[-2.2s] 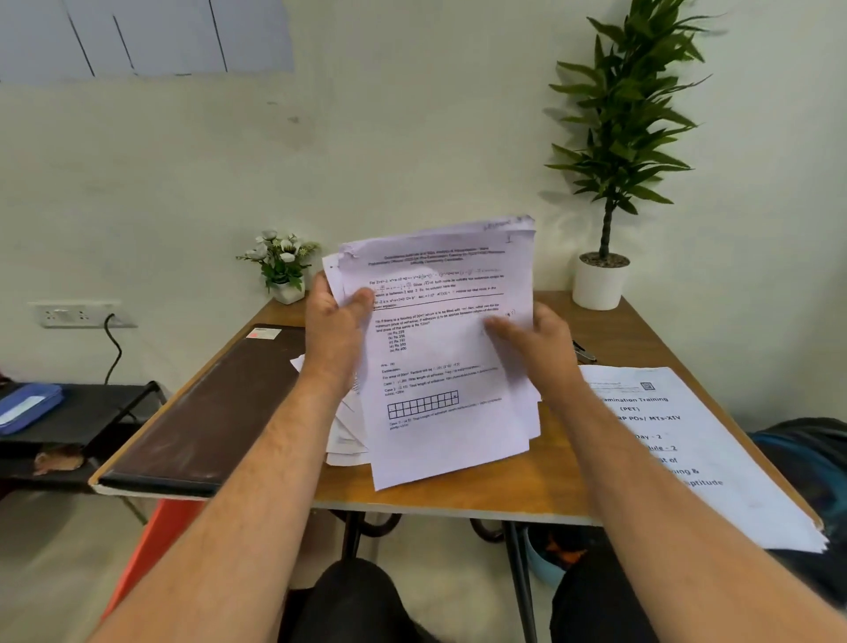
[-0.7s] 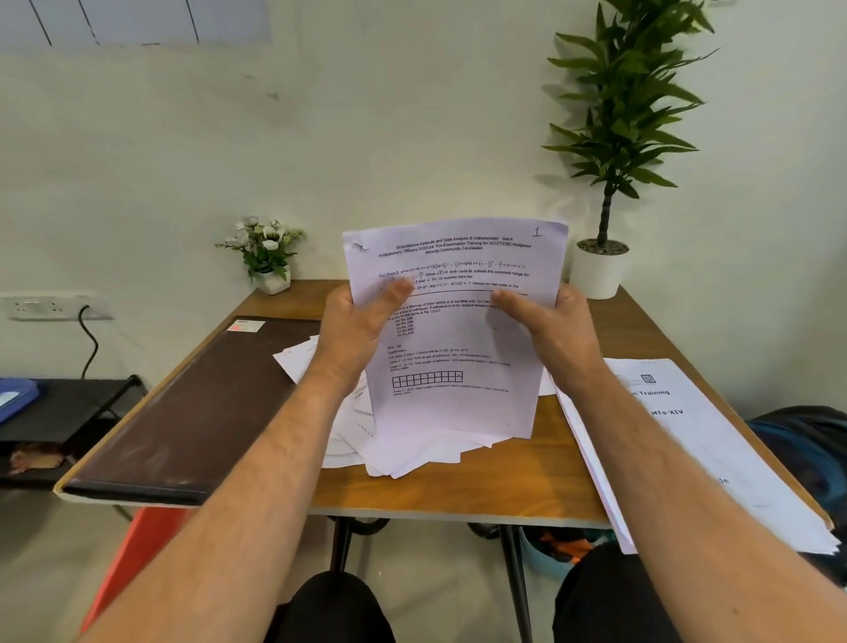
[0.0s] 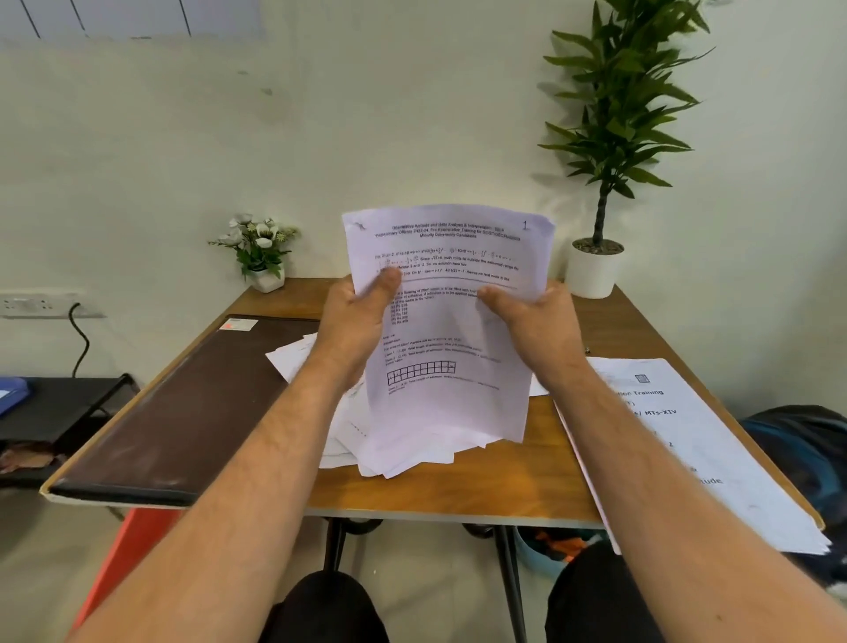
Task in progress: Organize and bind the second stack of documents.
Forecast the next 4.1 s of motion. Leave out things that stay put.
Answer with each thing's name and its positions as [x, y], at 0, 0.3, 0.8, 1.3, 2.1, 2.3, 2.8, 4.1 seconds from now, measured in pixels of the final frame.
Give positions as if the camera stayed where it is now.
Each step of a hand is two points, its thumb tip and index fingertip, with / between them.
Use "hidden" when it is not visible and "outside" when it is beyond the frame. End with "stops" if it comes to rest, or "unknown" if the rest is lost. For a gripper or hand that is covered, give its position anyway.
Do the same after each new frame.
stack of printed papers with grid diagram: [445, 334] [467, 420] [453, 462] [443, 471] [441, 461] [442, 464] [442, 455] [444, 450]
printed question sheet: hidden hidden [440, 338] [440, 338] [470, 345] [473, 342] [472, 333] [480, 330]
printed sheet with handwritten notes: hidden hidden hidden hidden [450, 317] [450, 317] [449, 322] [421, 311]
left hand: [397, 268]/[408, 267] [396, 321]/[400, 312] [382, 368]/[390, 360] [371, 363]/[387, 365] [398, 376]/[407, 374] [409, 382]/[421, 383] [433, 338]/[418, 338] [388, 353]/[390, 352]
right hand: [482, 290]/[488, 283] [486, 345]/[490, 332] [462, 355]/[471, 306] [425, 372]/[418, 374] [435, 374]/[442, 324] [440, 376]/[427, 357] [435, 379]/[419, 369] [435, 375]/[423, 367]

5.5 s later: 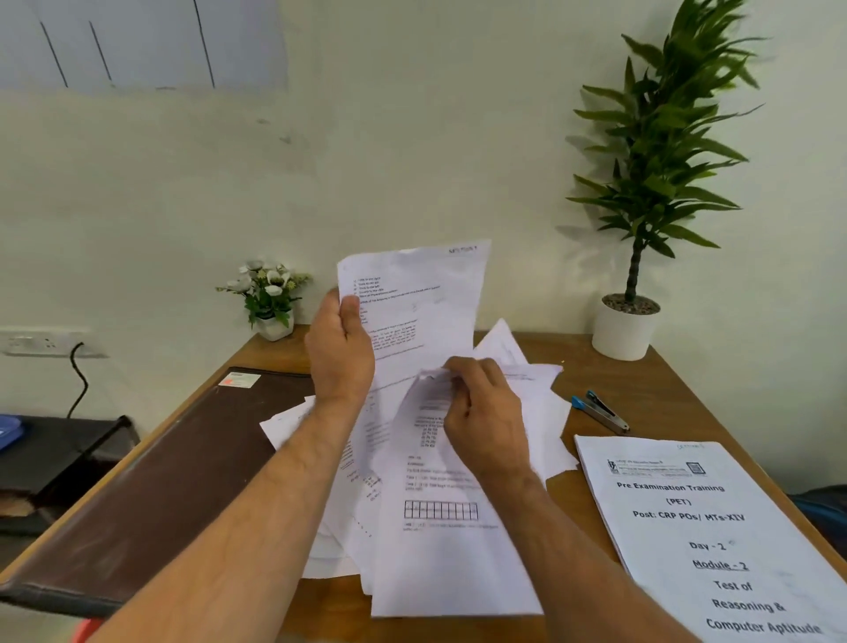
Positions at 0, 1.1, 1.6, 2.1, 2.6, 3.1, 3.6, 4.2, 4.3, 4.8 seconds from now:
stack of printed papers with grid diagram: [457, 484] [482, 447] [487, 493] [476, 537] [487, 566] [491, 580] [495, 590] [498, 590] [499, 594] [492, 587]
printed question sheet: [510, 365] [510, 365] [510, 365] [510, 365] [510, 365] [510, 365] [510, 365] [510, 365] [510, 365] [487, 426]
printed sheet marked Section 4: [404, 345] [466, 252] hidden hidden hidden hidden hidden hidden hidden hidden
left hand: [347, 294]/[360, 293] [380, 289]/[401, 277] [394, 339]/[425, 342] [422, 389]/[429, 379] [430, 431]/[445, 421] [431, 453]/[430, 430] [431, 459]/[440, 447] [412, 434]/[407, 412] [427, 452]/[410, 425] [405, 448]/[405, 449]
right hand: [458, 380]/[445, 360] [433, 299]/[411, 269] [431, 357]/[410, 316] [437, 384]/[436, 347] [441, 429]/[441, 401] [450, 451]/[447, 432] [452, 457]/[450, 450] [459, 457]/[453, 444] [463, 462]/[457, 458] [458, 456]/[454, 450]

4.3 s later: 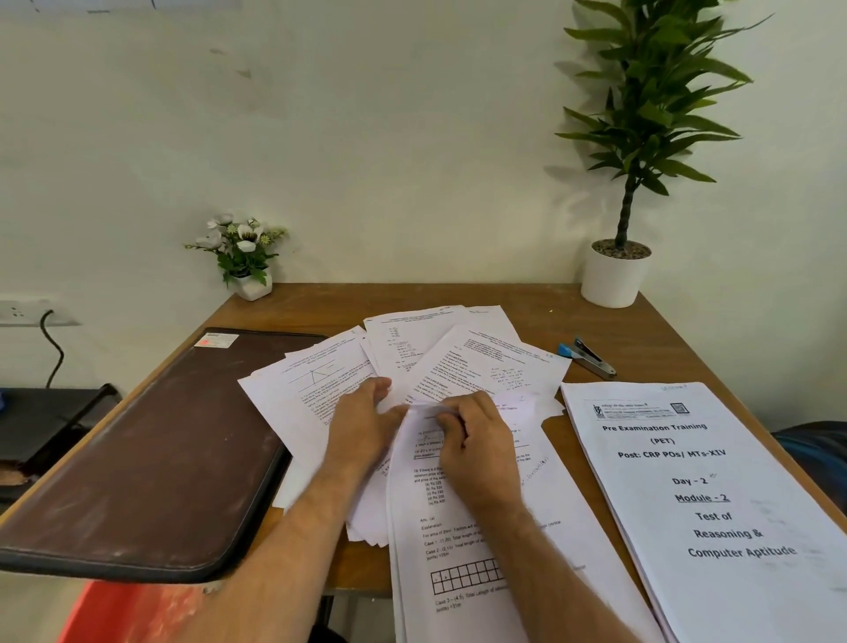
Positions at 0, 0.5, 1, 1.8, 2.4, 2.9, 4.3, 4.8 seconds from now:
stack of printed papers with grid diagram: [479, 533] [472, 527] [476, 517] [463, 537] [439, 480] [429, 484] [444, 523] [447, 519]
printed question sheet: [483, 378] [463, 374] [408, 393] [393, 392] hidden hidden hidden hidden
left hand: [408, 406]/[391, 380] [386, 402]/[387, 404] [339, 422]/[353, 421] [375, 394]/[375, 393] [375, 408]/[385, 409] [354, 409]/[374, 398] [363, 374]/[368, 378] [398, 384]/[391, 385]
right hand: [443, 412]/[438, 408] [438, 407]/[434, 402] [458, 389]/[453, 378] [422, 407]/[416, 411] [389, 366]/[384, 352] [383, 372]/[378, 352] [419, 401]/[427, 406] [422, 410]/[429, 404]

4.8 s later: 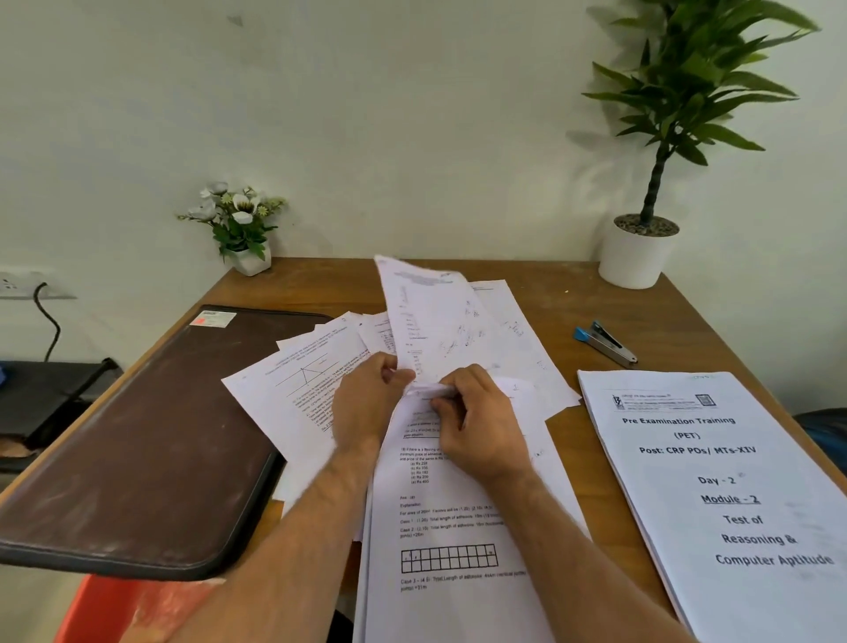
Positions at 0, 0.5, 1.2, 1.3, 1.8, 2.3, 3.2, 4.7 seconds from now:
stack of printed papers with grid diagram: [461, 517] [458, 516] [459, 506] [458, 507] [456, 510] [456, 506] [453, 502] [455, 462]
printed sheet with handwritten notes: [437, 325] [513, 326] [525, 328] [523, 323] [517, 324] [536, 321] [522, 319] [493, 356]
printed sheet with corner dot: hidden hidden hidden hidden hidden [431, 331] [428, 333] [364, 299]
left hand: [408, 371]/[401, 371] [436, 391]/[424, 400] [439, 390]/[428, 401] [431, 386]/[431, 398] [432, 362]/[420, 362] [448, 384]/[439, 397] [395, 348]/[355, 336] [321, 293]/[338, 289]
right hand: [434, 400]/[442, 396] [432, 404]/[436, 362] [441, 395]/[444, 354] [444, 393]/[447, 380] [435, 396]/[445, 399] [440, 390]/[444, 361] [443, 388]/[449, 380] [441, 340]/[433, 314]

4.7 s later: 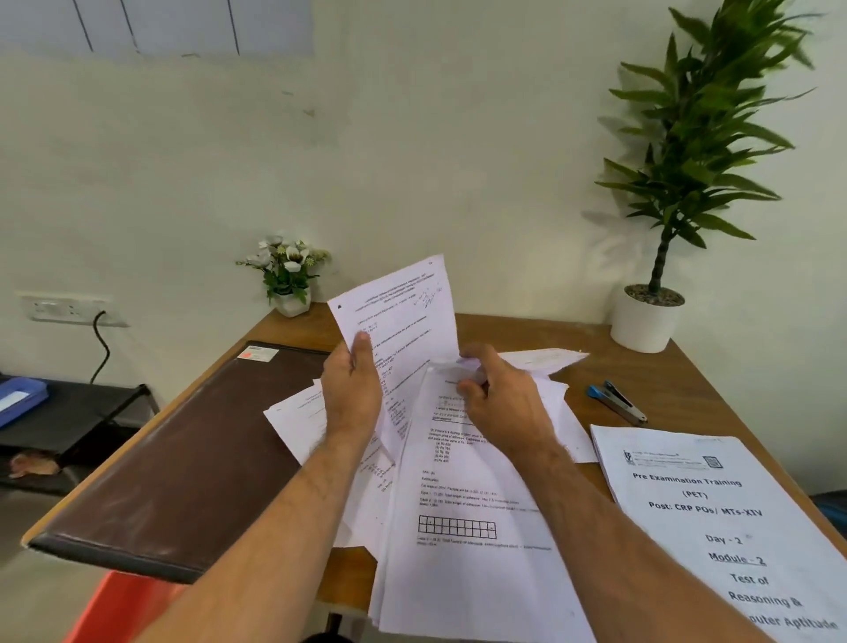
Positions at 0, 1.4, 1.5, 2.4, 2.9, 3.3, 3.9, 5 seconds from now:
stack of printed papers with grid diagram: [474, 497] [531, 492] [527, 501] [513, 552] [487, 568] [475, 565] [481, 572] [476, 564]
printed sheet with triangle diagram: [302, 422] [302, 422] [302, 422] [302, 422] [302, 422] [348, 419] [368, 418] [403, 402]
left hand: [361, 330]/[375, 327] [435, 311]/[450, 283] [432, 325]/[450, 296] [452, 439]/[461, 403] [390, 417]/[407, 428] [402, 453]/[378, 414] [384, 442]/[321, 396] [372, 400]/[358, 376]
right hand: [465, 379]/[459, 355] [458, 301]/[439, 228] [465, 314]/[443, 248] [469, 382]/[471, 368] [460, 427]/[460, 435] [459, 434]/[457, 440] stops

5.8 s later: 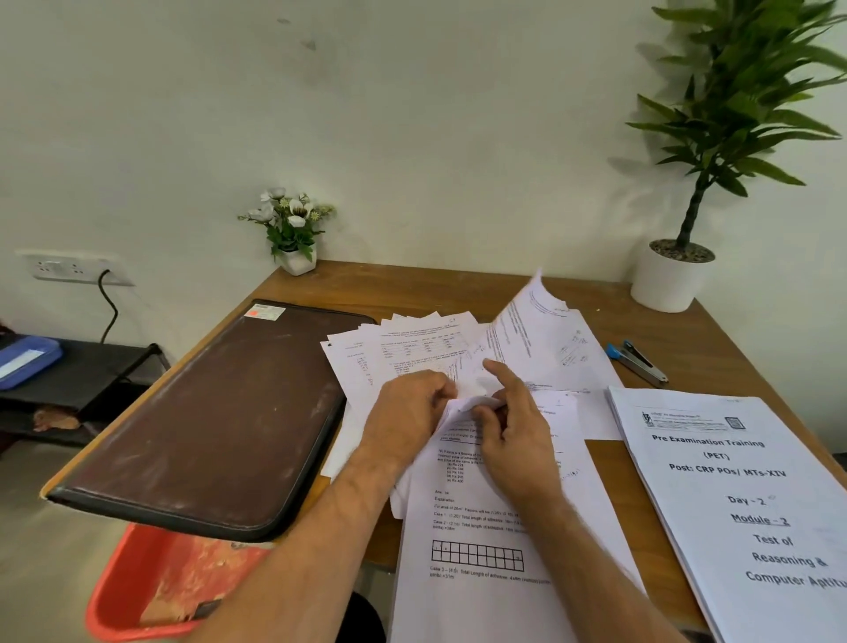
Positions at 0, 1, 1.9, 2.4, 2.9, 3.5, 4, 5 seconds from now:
printed sheet with triangle diagram: [510, 342] [506, 339] [514, 315] [519, 330] [524, 331] [528, 336] [534, 334] [545, 325]
left hand: [453, 395]/[454, 393] [415, 380]/[368, 354] [454, 386]/[456, 384] [444, 406]/[467, 404] [417, 377]/[378, 350] [455, 403]/[475, 397] [384, 370]/[337, 339] [456, 413]/[464, 416]
right hand: [477, 403]/[484, 363] [477, 400]/[483, 374] [474, 400]/[493, 351] [476, 404]/[472, 374] [485, 402]/[479, 396] [481, 405]/[474, 374] [488, 404]/[483, 403] [479, 409]/[501, 359]

